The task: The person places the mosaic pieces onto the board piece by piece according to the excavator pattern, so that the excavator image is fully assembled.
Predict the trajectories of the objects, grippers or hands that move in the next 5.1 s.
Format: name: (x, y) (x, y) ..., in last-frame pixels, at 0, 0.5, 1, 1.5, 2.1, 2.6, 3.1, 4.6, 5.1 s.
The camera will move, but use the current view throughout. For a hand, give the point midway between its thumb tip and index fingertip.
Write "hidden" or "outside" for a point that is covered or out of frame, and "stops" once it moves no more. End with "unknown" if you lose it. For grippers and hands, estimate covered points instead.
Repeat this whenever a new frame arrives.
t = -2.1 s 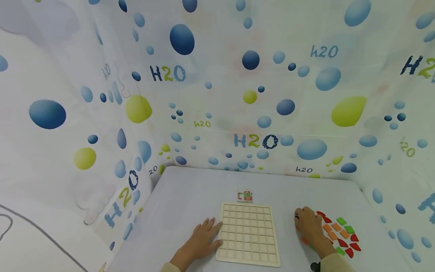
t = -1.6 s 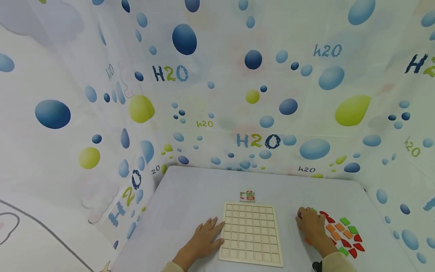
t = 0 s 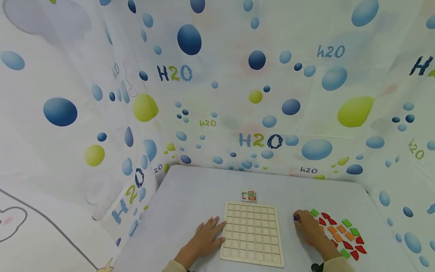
dark blue mosaic piece: (296, 218) (287, 217) (275, 218) (273, 219) (272, 215) (272, 220) (274, 225) stops
right hand: (289, 220) (280, 219) (268, 219) (266, 220) (265, 216) (265, 221) (266, 226) stops

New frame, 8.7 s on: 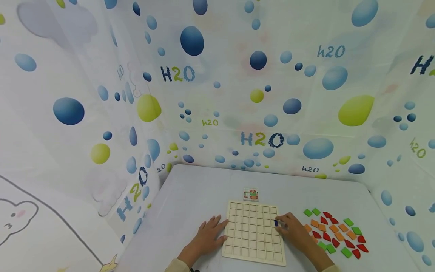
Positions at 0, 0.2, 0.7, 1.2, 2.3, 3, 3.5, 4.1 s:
green square mosaic piece: (307, 213) (307, 213) (307, 213) (307, 213) (307, 213) (304, 213) (293, 220) (278, 230)
right hand: (269, 223) (268, 224) (268, 223) (269, 223) (301, 213) (300, 213) (289, 220) (273, 230)

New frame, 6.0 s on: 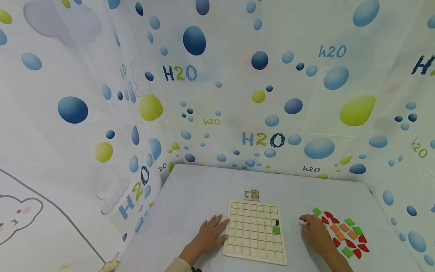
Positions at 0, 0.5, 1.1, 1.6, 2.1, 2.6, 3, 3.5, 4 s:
red quarter-circle mosaic piece: (328, 215) (328, 215) (326, 213) (322, 215) (317, 214) (311, 213) (300, 220) (283, 234) (278, 237)
red quarter-circle mosaic piece: (325, 220) (325, 220) (320, 216) (314, 216) (309, 216) (304, 215) stops
right hand: (295, 223) (324, 218) (320, 214) (317, 215) (310, 215) (304, 215) (293, 222) (276, 237) (272, 241)

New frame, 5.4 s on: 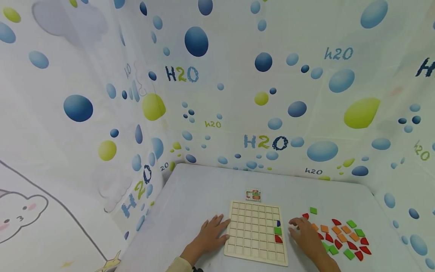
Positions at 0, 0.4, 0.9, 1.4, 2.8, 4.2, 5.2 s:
red quarter-circle mosaic piece: (306, 216) (306, 216) (300, 217) (299, 219) (296, 234) (279, 246) (279, 247)
right hand: (284, 228) (300, 216) (297, 220) (293, 222) (288, 237) (271, 250) (271, 249)

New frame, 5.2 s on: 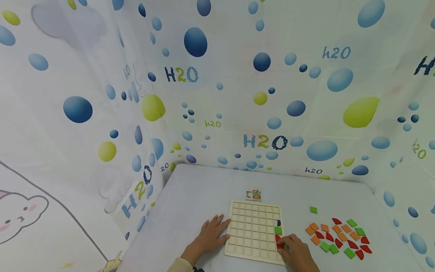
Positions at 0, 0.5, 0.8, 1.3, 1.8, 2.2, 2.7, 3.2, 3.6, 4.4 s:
red quarter-circle mosaic piece: (337, 221) (337, 221) (337, 221) (337, 221) (337, 221) (336, 221) (335, 219) (329, 218) (322, 216) (277, 210)
right hand: (271, 248) (273, 249) (273, 249) (276, 243) (322, 220) (332, 226) (331, 223) (322, 221) (315, 216) (270, 212)

